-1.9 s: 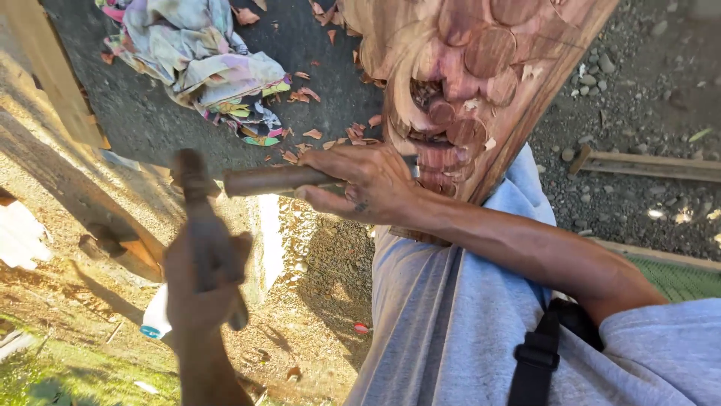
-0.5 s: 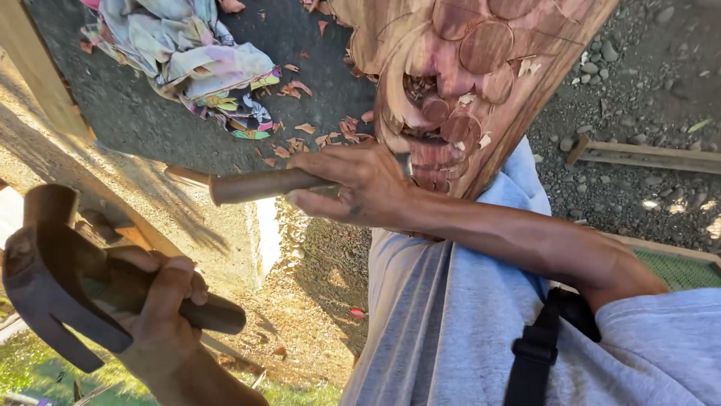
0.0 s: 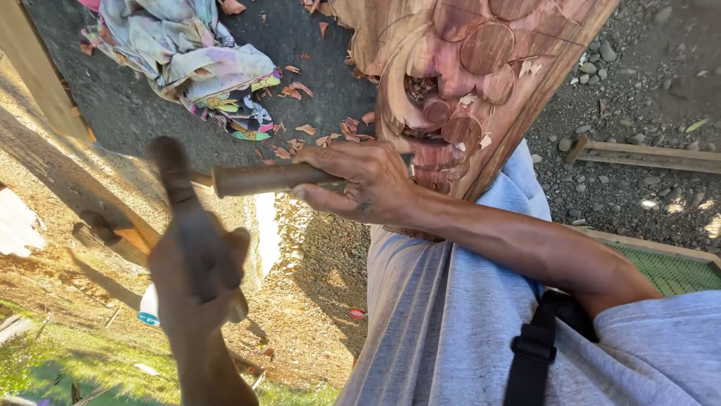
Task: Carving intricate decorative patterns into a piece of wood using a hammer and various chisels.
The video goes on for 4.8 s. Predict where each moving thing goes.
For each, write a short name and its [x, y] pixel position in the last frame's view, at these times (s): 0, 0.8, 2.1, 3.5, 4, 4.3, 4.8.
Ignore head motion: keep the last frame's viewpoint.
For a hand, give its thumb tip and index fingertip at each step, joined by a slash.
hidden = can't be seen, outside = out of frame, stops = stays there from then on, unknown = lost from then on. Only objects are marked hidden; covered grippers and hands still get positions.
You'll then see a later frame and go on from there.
black claw hammer: [201, 235] [106, 275] [191, 275] [303, 315] [344, 319] [320, 328] [205, 343]
dark-handled steel chisel: [306, 175] [318, 180] [332, 185] [363, 217] [383, 225] [358, 257] [316, 207]
left hand: [240, 251]/[209, 224] [207, 261]/[189, 246] [211, 262]/[216, 258] [341, 299]/[327, 293] [371, 300]/[362, 300] [344, 308]/[335, 306] [252, 318]/[233, 323]
right hand: [302, 192]/[295, 160] [309, 200]/[304, 171] [327, 207]/[322, 180] [361, 244]/[350, 217] [378, 251]/[367, 227] [357, 281]/[347, 253] [312, 222]/[301, 196]

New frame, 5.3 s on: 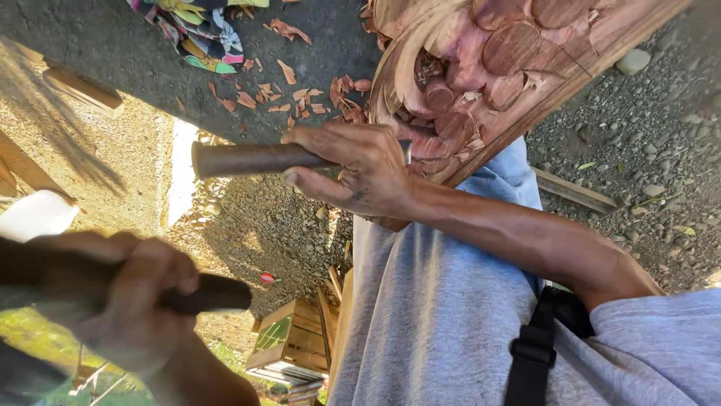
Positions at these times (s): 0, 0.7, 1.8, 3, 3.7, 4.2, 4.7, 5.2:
black claw hammer: [56, 280] [144, 226] [219, 287] [308, 323] [398, 347] [281, 155] [260, 141] [292, 93]
dark-handled steel chisel: [299, 157] [302, 153] [318, 189] [355, 214] [402, 243] [486, 199] [468, 160] [446, 225]
left hand: [155, 255]/[103, 239] [207, 219]/[186, 211] [259, 271]/[240, 266] [334, 305]/[320, 307] [407, 318]/[393, 320] [304, 166]/[263, 161] [269, 143]/[230, 128] [431, 286]/[421, 250]
right hand: [292, 172]/[286, 136] [298, 174]/[291, 143] [313, 211]/[305, 182] [355, 246]/[338, 217] [410, 273]/[400, 251] [470, 243]/[451, 177] [441, 188]/[439, 101] [460, 247]/[447, 204]

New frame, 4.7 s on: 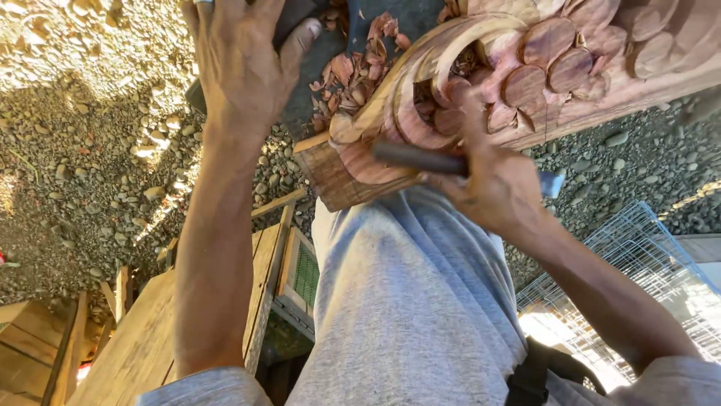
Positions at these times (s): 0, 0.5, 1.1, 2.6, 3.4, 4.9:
black claw hammer: [276, 28] [353, 3] stops
dark-handled steel chisel: [462, 167] [447, 209] [471, 201] [436, 214] [475, 208] [411, 197]
left hand: [307, 33]/outside [426, 261]/[421, 224] [502, 241]/[485, 228] [445, 285]/[446, 295] [506, 246]/[482, 229] [402, 287]/[401, 289]
right hand: [426, 183]/[460, 107] [435, 239]/[439, 195] [528, 234]/[470, 208] [455, 240]/[430, 191] [514, 227]/[461, 197] [430, 236]/[413, 182]

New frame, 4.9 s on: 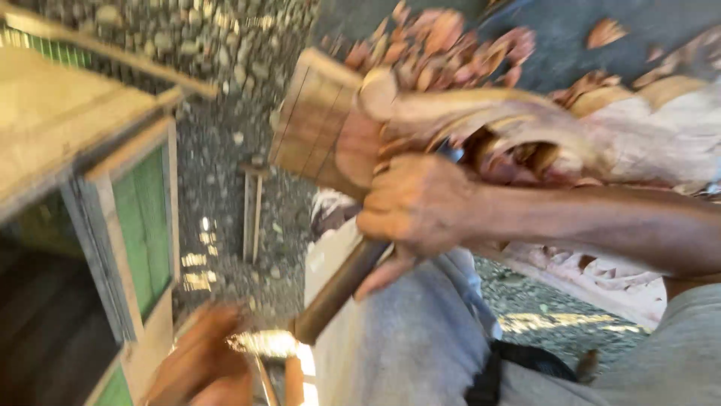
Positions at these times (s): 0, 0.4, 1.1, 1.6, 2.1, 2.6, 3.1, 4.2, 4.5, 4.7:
dark-handled steel chisel: [377, 245] [371, 242] [407, 274] [388, 251] [374, 246] [397, 267] [382, 249] [368, 241] [383, 273] [383, 267]
left hand: [307, 355]/[293, 344] [293, 324]/[286, 325] [401, 336]/[389, 297] [362, 310]/[362, 278] [341, 286]/[350, 250] [379, 325]/[373, 291] [345, 300]/[349, 269] [291, 323]/[275, 297] [359, 335]/[355, 285] [359, 316]/[356, 285]
right hand: [365, 299]/[393, 231] [362, 292]/[398, 228] [422, 330]/[408, 267] [394, 311]/[398, 242] [357, 287]/[385, 225] [406, 322]/[407, 253] [376, 304]/[389, 236] [361, 289]/[387, 225] [387, 324]/[390, 257] [387, 316]/[394, 249]

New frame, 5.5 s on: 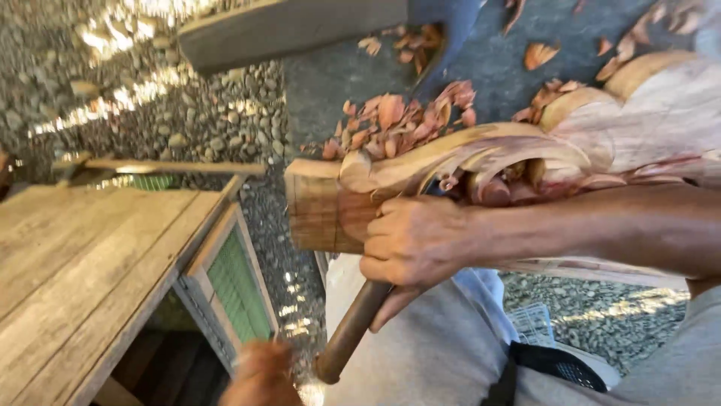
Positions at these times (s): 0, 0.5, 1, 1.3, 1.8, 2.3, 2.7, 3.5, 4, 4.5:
dark-handled steel chisel: [381, 282] [385, 266] [368, 268] [392, 286] [389, 279] [376, 254] [391, 281] [386, 282] [384, 255] [382, 273]
left hand: [349, 356]/[328, 341] [311, 361]/[301, 359] [294, 360]/[282, 352] [377, 350]/[361, 307] [368, 334]/[364, 304] [349, 305]/[351, 274] [372, 336]/[369, 306] [366, 332]/[362, 305] [344, 303]/[348, 279] [352, 333]/[352, 304]
right hand: [388, 322]/[393, 260] [385, 313]/[396, 253] [366, 310]/[390, 249] [404, 332]/[398, 268] [400, 326]/[398, 262] [364, 308]/[387, 248] [399, 331]/[399, 271] [387, 326]/[392, 263] [365, 310]/[388, 248] [378, 326]/[386, 264]

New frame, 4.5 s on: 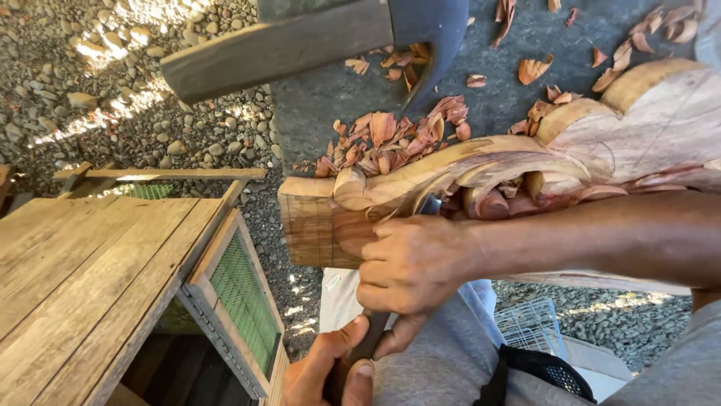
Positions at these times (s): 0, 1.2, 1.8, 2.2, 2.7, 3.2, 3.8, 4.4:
dark-handled steel chisel: [384, 299] [389, 333] [391, 308] [385, 301] [374, 299] [375, 288] [365, 261] outside
left hand: [355, 359]/[355, 330] [373, 391]/[369, 349] [364, 357]/[366, 331] [359, 344]/[362, 322] [348, 349]/[352, 320] [344, 339]/[350, 301] [319, 302]/[339, 268] outside
right hand: [381, 355]/[387, 292] [398, 387]/[393, 324] [397, 365]/[401, 302] [388, 350]/[395, 289] [375, 350]/[389, 286] [348, 333]/[381, 273] [333, 296]/[364, 237] outside/[423, 395]

